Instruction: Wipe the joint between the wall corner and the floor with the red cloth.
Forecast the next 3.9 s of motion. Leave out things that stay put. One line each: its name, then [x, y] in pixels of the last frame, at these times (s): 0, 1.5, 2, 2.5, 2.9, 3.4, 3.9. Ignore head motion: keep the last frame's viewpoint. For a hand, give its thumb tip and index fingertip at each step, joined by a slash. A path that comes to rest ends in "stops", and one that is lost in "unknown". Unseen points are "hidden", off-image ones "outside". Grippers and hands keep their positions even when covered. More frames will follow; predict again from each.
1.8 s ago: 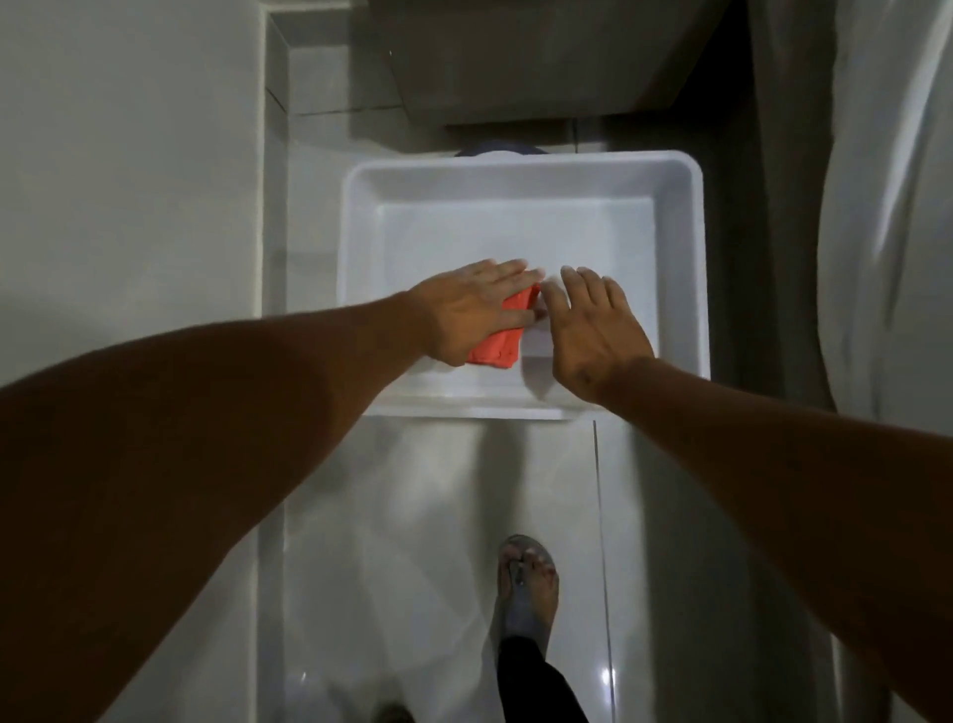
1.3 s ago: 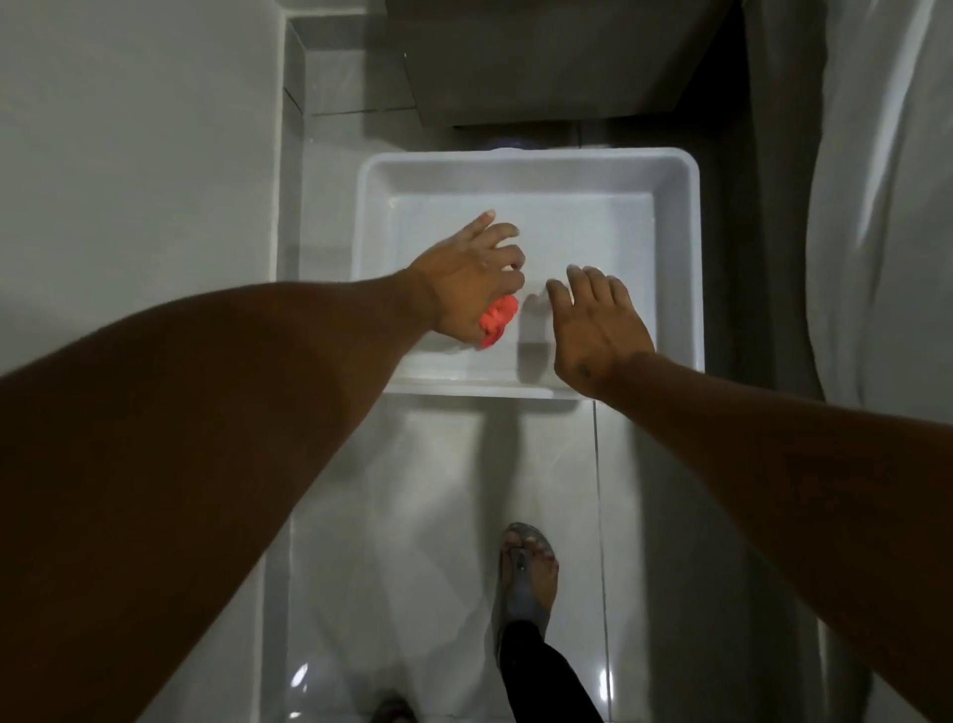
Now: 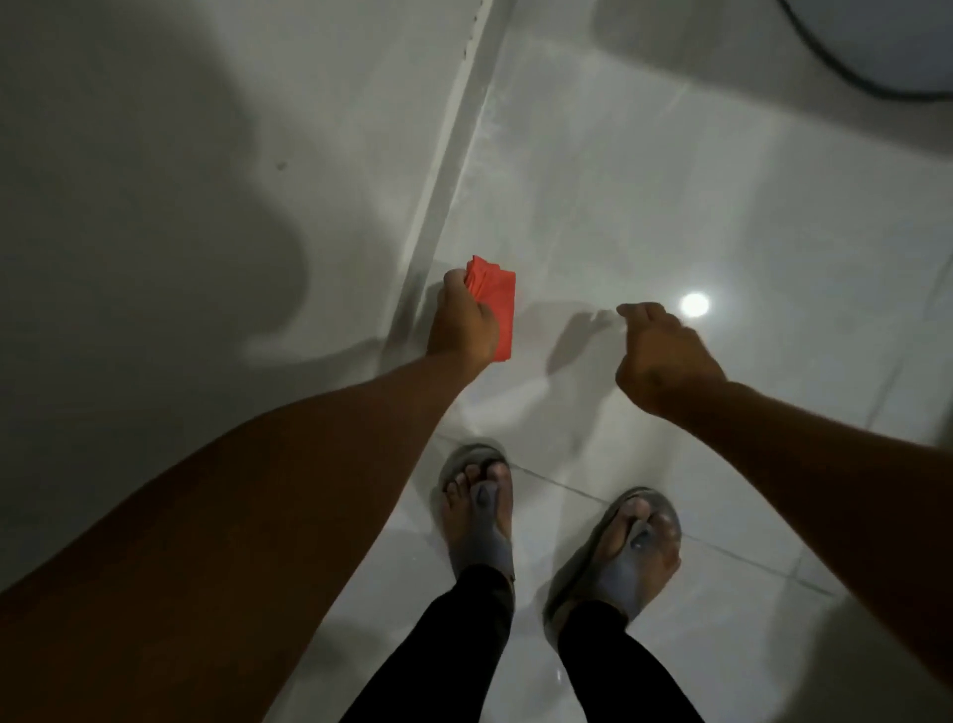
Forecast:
red cloth: [490, 307] [464, 220] [466, 234] [471, 224] [478, 210] [502, 133] [498, 148]
left hand: [471, 310]/[470, 287] [494, 281]/[501, 222] [491, 286]/[485, 226] [487, 270]/[477, 214] [494, 231]/[485, 186] [510, 168]/[521, 113] [500, 195]/[512, 136]
right hand: [636, 363]/[626, 316] [575, 306]/[643, 217] [604, 282]/[648, 214] stops

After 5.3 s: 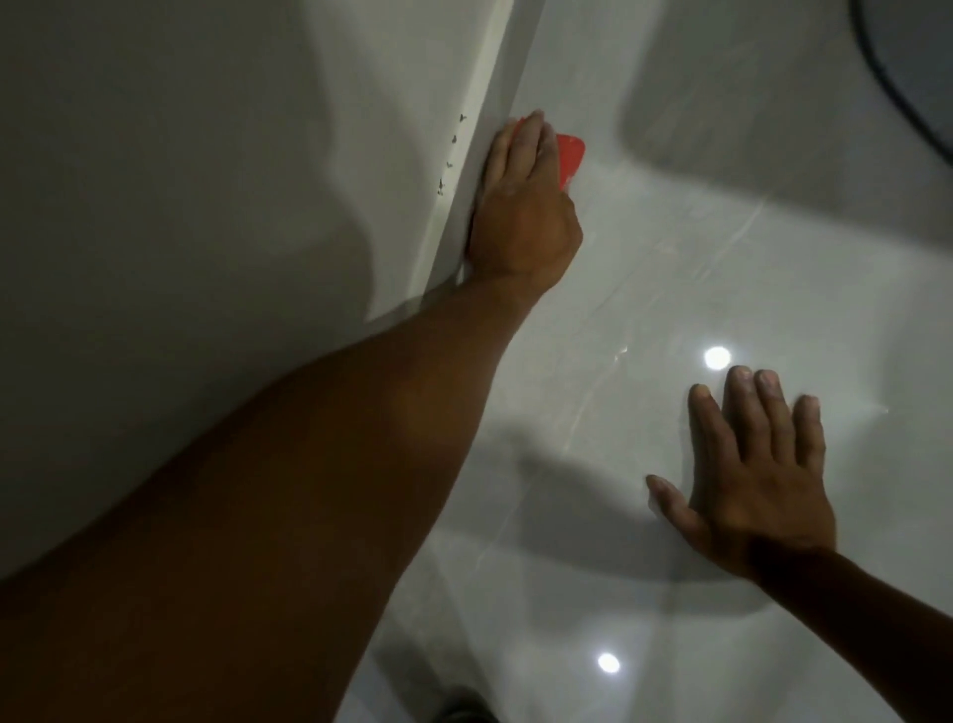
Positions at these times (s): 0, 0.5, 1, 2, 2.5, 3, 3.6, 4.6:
red cloth: [535, 168] [524, 224] [546, 144] [547, 162] [519, 256] [582, 51] [499, 322] [528, 218]
left hand: [554, 191]/[536, 127] [541, 243]/[531, 183] [564, 166]/[565, 112] [585, 170]/[579, 118] [540, 272]/[549, 219] [601, 71]/[613, 19] [526, 338]/[542, 293] [540, 240]/[566, 190]

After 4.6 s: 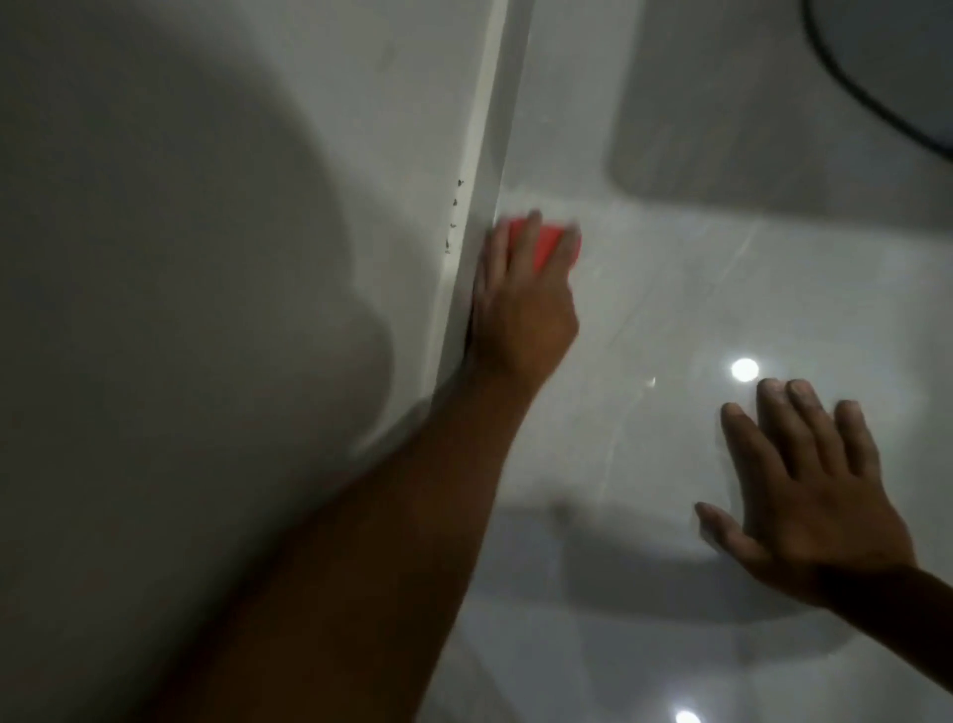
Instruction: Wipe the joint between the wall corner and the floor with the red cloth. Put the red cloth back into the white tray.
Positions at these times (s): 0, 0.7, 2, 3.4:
red cloth: [533, 261] [559, 266] [528, 259] hidden
left hand: [548, 280]/[566, 231] [570, 302]/[615, 259] [537, 317]/[565, 254] unknown

